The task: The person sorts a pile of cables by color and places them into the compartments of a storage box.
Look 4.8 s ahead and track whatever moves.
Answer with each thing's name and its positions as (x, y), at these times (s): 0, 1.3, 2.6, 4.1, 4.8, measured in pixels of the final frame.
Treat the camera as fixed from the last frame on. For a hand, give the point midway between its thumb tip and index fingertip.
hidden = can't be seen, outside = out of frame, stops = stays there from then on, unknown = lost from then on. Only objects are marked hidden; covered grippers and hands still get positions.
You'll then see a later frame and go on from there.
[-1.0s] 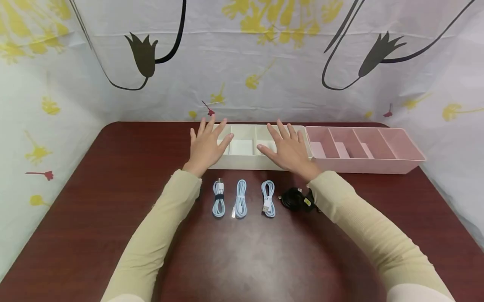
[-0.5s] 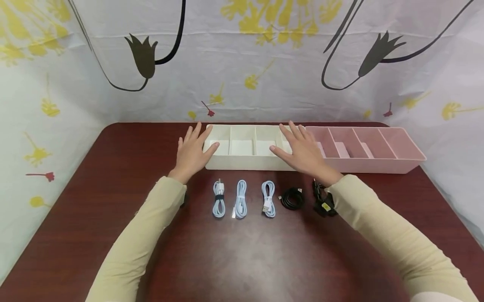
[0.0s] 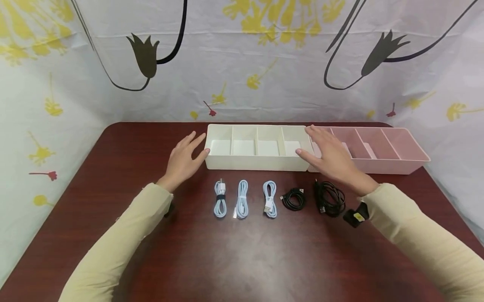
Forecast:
left hand: (210, 142) (198, 133) (212, 137) stops
right hand: (305, 139) (397, 129) (428, 145) (425, 147) (425, 149)

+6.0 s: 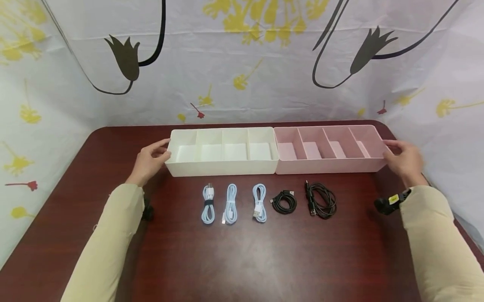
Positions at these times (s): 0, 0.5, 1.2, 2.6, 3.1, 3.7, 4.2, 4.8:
white divided storage box: (222, 152) (212, 154) (204, 155) (195, 157) stops
pink divided storage box: (330, 150) (319, 150) (310, 151) (304, 154) stops
left hand: (173, 145) (162, 147) (153, 148) (144, 151) stops
right hand: (391, 146) (380, 144) (371, 145) (366, 149) (366, 149) (362, 148) (371, 151) (349, 178)

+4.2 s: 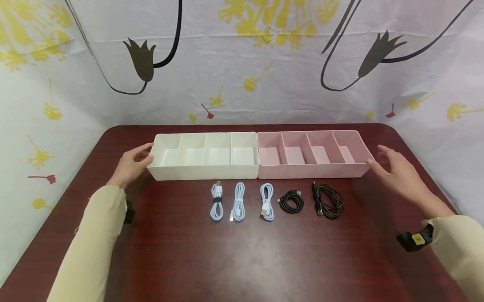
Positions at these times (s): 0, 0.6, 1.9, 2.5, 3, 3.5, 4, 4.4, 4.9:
right hand: (379, 152) (356, 179) (335, 190) stops

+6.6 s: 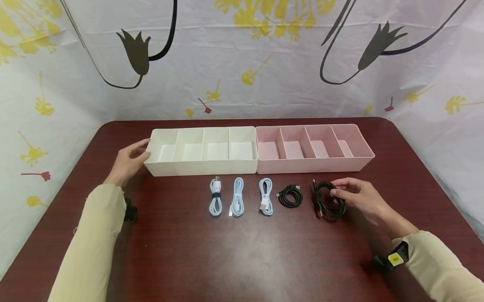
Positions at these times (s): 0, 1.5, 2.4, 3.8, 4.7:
large coiled black cable: (329, 201) (317, 166) (314, 147) (305, 137) (297, 143)
right hand: (335, 189) (323, 153) (318, 133) (311, 123) (301, 129)

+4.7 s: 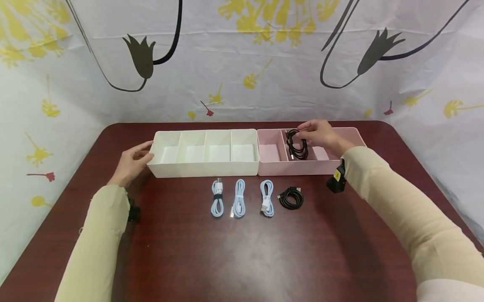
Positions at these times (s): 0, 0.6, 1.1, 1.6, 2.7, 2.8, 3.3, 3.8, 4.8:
right hand: (302, 131) (298, 133) (295, 136) (294, 139) (295, 141) (295, 141) (291, 140) (290, 142) (296, 157)

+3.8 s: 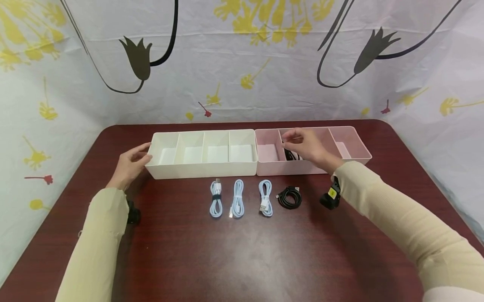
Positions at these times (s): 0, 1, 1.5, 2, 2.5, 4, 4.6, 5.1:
right hand: (288, 142) (293, 157) (295, 168) (295, 179) (296, 184) (294, 190) stops

